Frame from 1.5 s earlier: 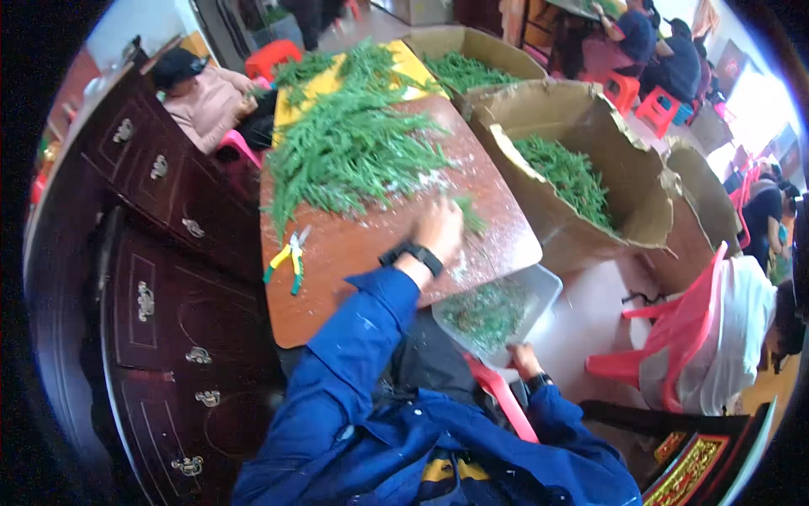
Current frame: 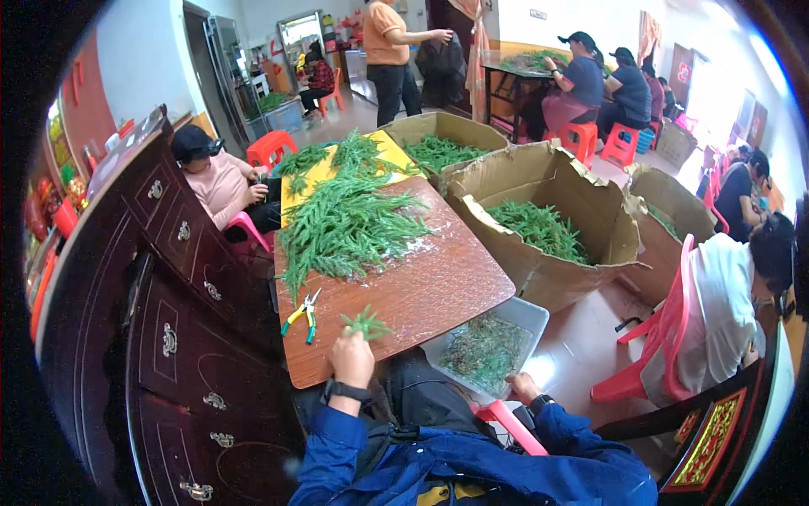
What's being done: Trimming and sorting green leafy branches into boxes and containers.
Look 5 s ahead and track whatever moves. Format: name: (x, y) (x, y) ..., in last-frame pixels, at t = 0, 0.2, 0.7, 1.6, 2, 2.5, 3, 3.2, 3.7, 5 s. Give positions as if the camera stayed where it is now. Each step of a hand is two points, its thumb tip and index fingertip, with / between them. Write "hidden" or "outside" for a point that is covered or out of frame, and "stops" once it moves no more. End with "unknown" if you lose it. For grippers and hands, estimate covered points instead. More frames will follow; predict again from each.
small green sprig bunch: (364, 325) (417, 327) (425, 302) (504, 347) (475, 339) (462, 366) (452, 375) (466, 371) (451, 373) hidden
translucent plastic bin: (487, 350) (488, 347) (490, 350) (499, 348) (505, 361) (498, 377) (484, 380) (497, 372) (489, 355) (489, 355)
left hand: (366, 337)/(364, 329) (411, 343)/(411, 326) (417, 316)/(420, 306) (488, 352)/(492, 339) (464, 341)/(463, 331) (452, 371)/(455, 363) (443, 376)/(447, 369) (456, 369)/(458, 359) (449, 367)/(451, 355) (408, 398)/(416, 399)
right hand: (506, 377)/(505, 382) (506, 377)/(505, 382) (507, 380)/(507, 384) (500, 380)/(497, 384) (503, 387)/(502, 396) (501, 408)/(503, 406) (491, 406)/(494, 408) (505, 393)/(511, 394) (456, 361)/(448, 353) (462, 363)/(462, 364)

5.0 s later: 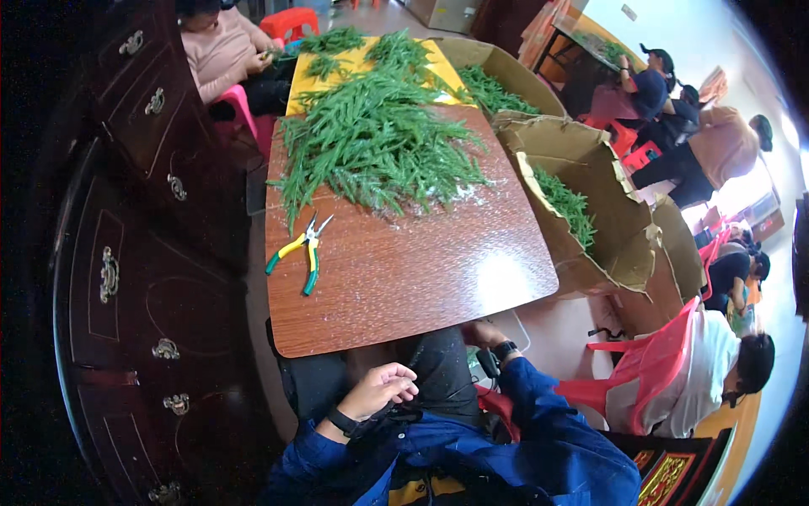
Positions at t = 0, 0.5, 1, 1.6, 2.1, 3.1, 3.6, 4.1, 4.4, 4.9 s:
long green leafy branch: hidden hidden hidden hidden hidden (314, 131) (304, 123) (298, 88) (379, 111) (418, 276)
left hand: (408, 381)/(414, 381) (394, 372)/(403, 374) (380, 363)/(385, 359) (393, 372)/(400, 372) (444, 381)/(448, 377) (327, 111)/(317, 109) (298, 92)/(297, 93) (280, 39)/(286, 41) (330, 31)/(342, 34) (424, 220)/(426, 221)

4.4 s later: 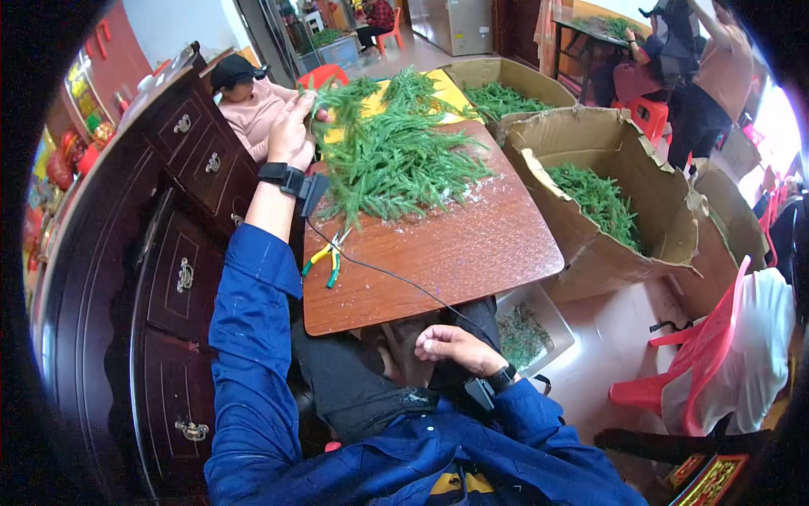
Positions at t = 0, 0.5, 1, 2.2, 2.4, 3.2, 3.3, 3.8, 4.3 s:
long green leafy branch: (341, 137) (413, 256) (440, 275) (415, 256) stops
green leafy branch: hidden hidden hidden (368, 186) (332, 186) (326, 193) (327, 194) (320, 151) (427, 232)
left hand: (311, 94)/(320, 93) (420, 213)/(424, 214) (462, 231)/(456, 192) (350, 180)/(352, 175) (311, 191)/(309, 189) (310, 185)/(306, 185) (305, 183)/(302, 186) (301, 144)/(289, 127) (398, 209)/(394, 194)
right hand: (427, 344)/(422, 348) (427, 341)/(421, 344) (423, 343)/(419, 346) (441, 330)/(436, 328) (436, 331)/(431, 329) (438, 337)/(433, 336) (439, 336)/(434, 336) (435, 334)/(429, 332) (429, 335)/(425, 333)

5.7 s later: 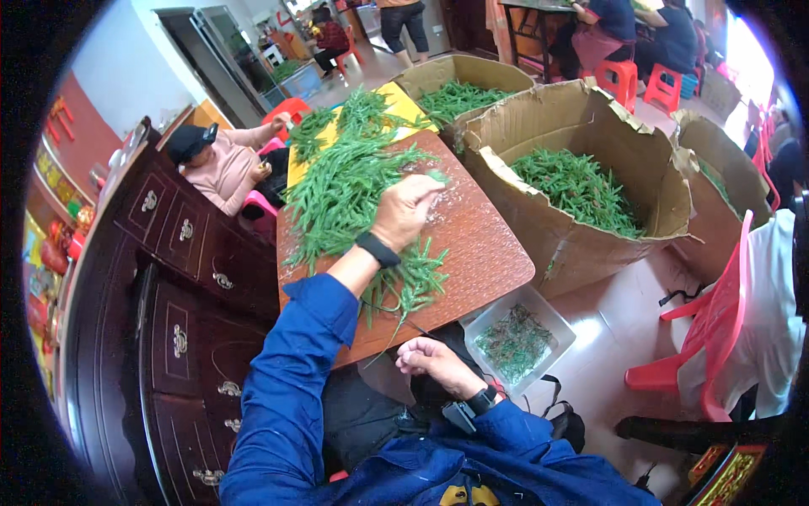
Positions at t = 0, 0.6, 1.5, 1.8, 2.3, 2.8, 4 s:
green wire-stemmed sprig: (417, 167) (318, 300) (366, 371) (364, 388) (386, 364) (391, 373) (397, 404)
left hand: (431, 193)/(440, 186) (278, 326)/(281, 310) (346, 411)/(340, 410) (321, 427)/(315, 426) (331, 391)/(328, 385) (329, 386)/(334, 382) (369, 382)/(374, 371)
right hand: (405, 356)/(400, 354) (405, 357)/(399, 349) (402, 354)/(386, 342) (407, 353)/(389, 338) (421, 342)/(403, 331) (412, 345)/(398, 351) (389, 381)/(384, 385)

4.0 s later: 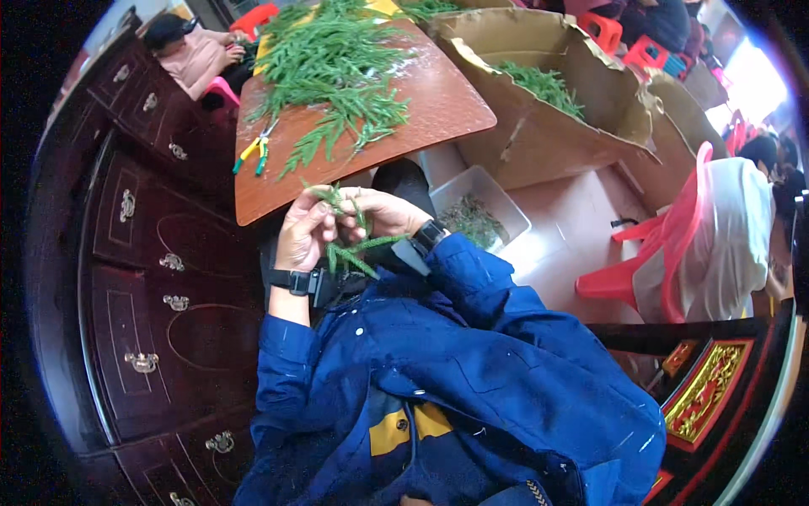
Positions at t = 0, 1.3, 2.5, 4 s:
left hand: (322, 205)/(328, 194) (338, 211)/(337, 210) (340, 207)/(340, 209) (336, 212)/(336, 204)
right hand: (344, 200)/(338, 209) (343, 203)/(344, 212) (351, 186)/(352, 193) (346, 196)/(348, 203)

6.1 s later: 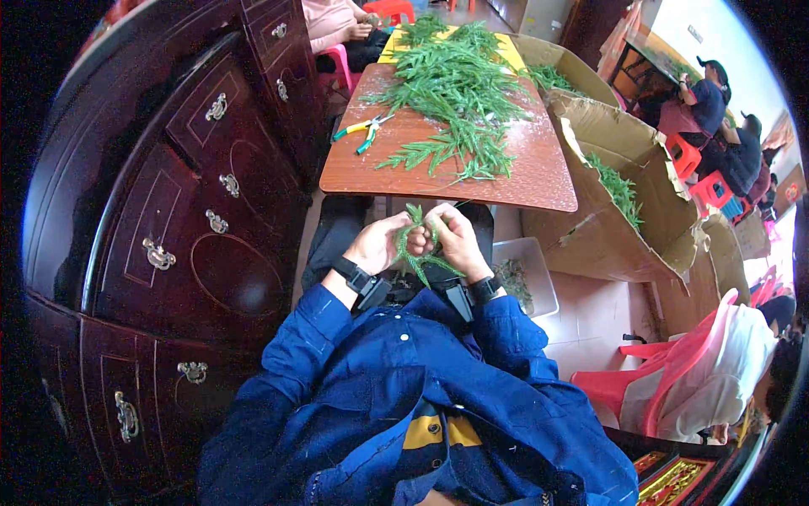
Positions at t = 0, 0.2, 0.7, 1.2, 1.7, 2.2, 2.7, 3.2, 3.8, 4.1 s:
green wire-stemmed sprig: (418, 243) (416, 255) (420, 258) (422, 265) (423, 262) (415, 247) (410, 257) (414, 261) (421, 275) (420, 274)
left hand: (408, 220)/(418, 226) (405, 226)/(416, 236) (415, 245)/(412, 239) (416, 244)/(421, 254) (415, 246)/(408, 246) (392, 221)/(410, 229) (394, 235)/(409, 252) (406, 242)/(403, 238) (411, 246)/(414, 261) (412, 250)/(410, 262)
right hand: (431, 216)/(429, 221) (426, 223)/(425, 229) (421, 227)/(423, 232) (427, 233)/(425, 241) (421, 233)/(424, 237) (430, 220)/(428, 223) (421, 229)/(419, 235) (416, 231)/(416, 235) (421, 235)/(420, 243) (418, 237)/(416, 244)

